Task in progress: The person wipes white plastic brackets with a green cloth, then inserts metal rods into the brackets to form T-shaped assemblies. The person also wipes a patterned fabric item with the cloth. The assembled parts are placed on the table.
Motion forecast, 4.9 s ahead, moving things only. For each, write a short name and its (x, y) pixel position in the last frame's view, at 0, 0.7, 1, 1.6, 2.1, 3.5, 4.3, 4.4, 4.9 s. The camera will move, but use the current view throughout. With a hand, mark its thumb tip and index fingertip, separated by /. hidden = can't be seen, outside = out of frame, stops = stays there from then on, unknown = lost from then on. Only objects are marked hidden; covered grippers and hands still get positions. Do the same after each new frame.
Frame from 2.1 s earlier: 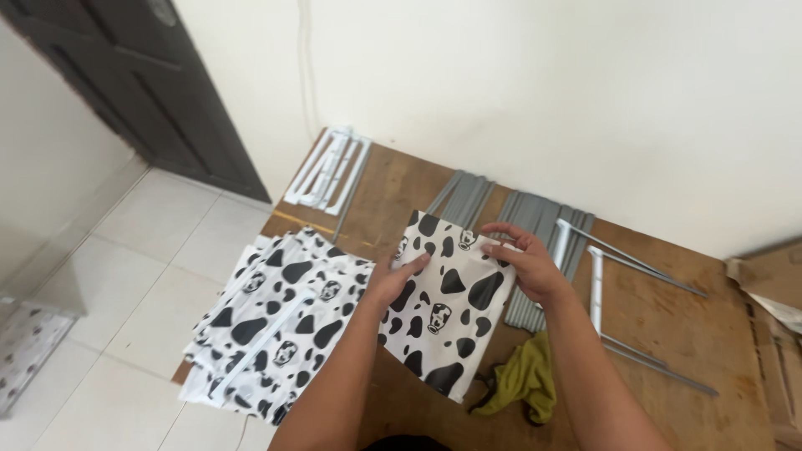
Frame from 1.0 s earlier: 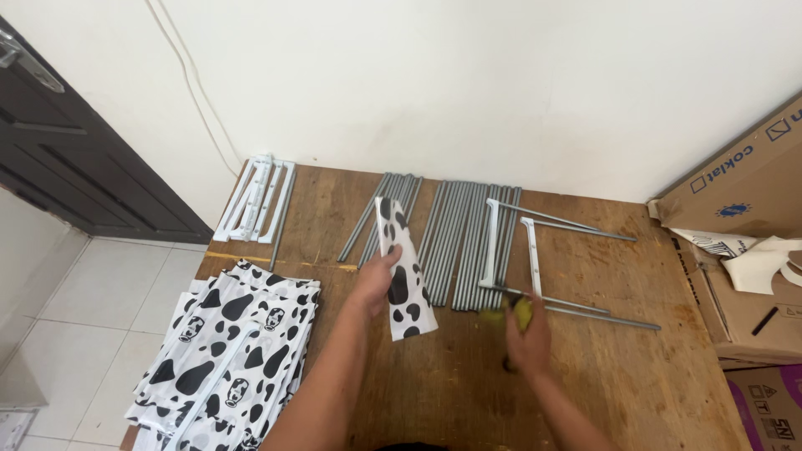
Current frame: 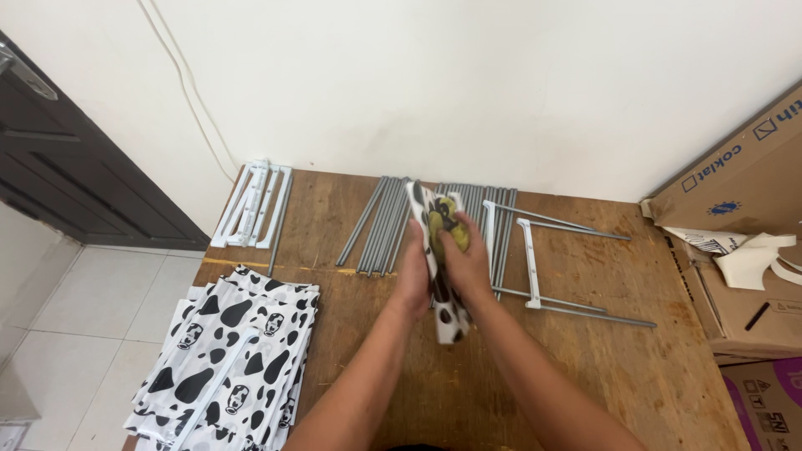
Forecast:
cow-print fabric sheet: (440, 263) (434, 238) (452, 260) (452, 247) (468, 266) (448, 266) (445, 241) (447, 261) (450, 256)
green cloth: (446, 225) (437, 242) (469, 211) (469, 253) (480, 226) (451, 226) (445, 235) (452, 230) (466, 223)
left hand: (411, 220)/(453, 221) (410, 222)/(448, 228) (459, 239)/(476, 250) (456, 223)/(473, 227) (467, 228)/(482, 231) (425, 233)/(457, 239) (419, 223)/(461, 235) (433, 230)/(467, 238) (443, 233)/(472, 241)
right hand: (447, 231)/(462, 213) (445, 249)/(430, 255) (468, 222)/(479, 212) (476, 235)/(455, 233) (482, 230)/(481, 228) (448, 238)/(459, 217) (440, 252)/(451, 239) (447, 247)/(452, 235) (455, 241)/(458, 236)

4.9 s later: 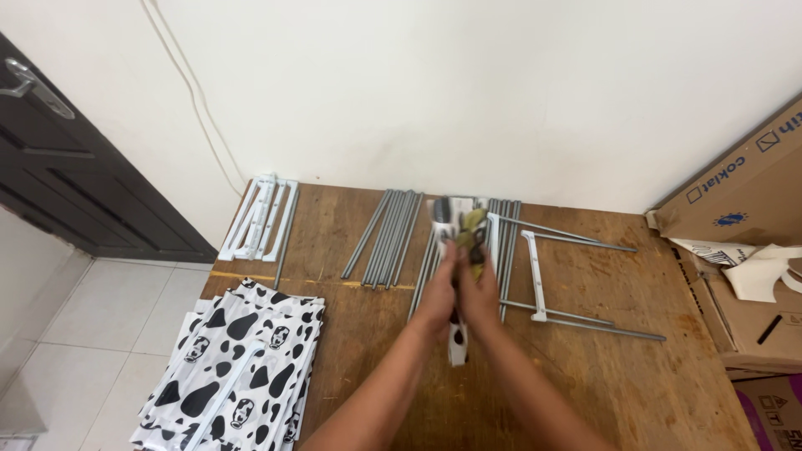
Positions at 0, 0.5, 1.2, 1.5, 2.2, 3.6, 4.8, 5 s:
cow-print fabric sheet: (456, 269) (436, 245) (462, 277) (468, 277) (457, 292) (451, 308) (437, 273) (437, 266)
green cloth: (472, 238) (440, 295) hidden hidden (519, 296) (461, 248) (451, 277) (446, 274)
left hand: (449, 247)/(478, 254) (410, 222)/(440, 226) (417, 231)/(438, 240) (421, 262)/(415, 252) (422, 264)/(411, 271) (428, 258)/(439, 259) (417, 248)/(439, 249) (413, 243)/(424, 247)
right hand: (461, 255)/(464, 249) (438, 296)/(435, 296) (497, 293)/(476, 290) (540, 277)/(498, 270) (494, 294)/(509, 285) (461, 240)/(467, 225) (442, 289)/(452, 280) (441, 278)/(448, 271)

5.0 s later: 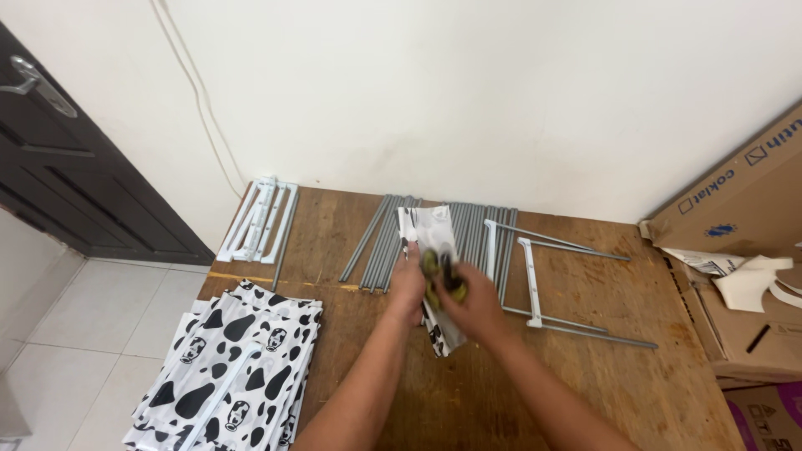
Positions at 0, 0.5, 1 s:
cow-print fabric sheet: (434, 269) (426, 263) (452, 205)
green cloth: (442, 277) (444, 291) (476, 326)
left hand: (410, 246)/(421, 250) (404, 247)/(419, 245) (430, 233)/(434, 230)
right hand: (438, 281)/(445, 273) (435, 297)/(440, 290) (514, 287)/(478, 291)

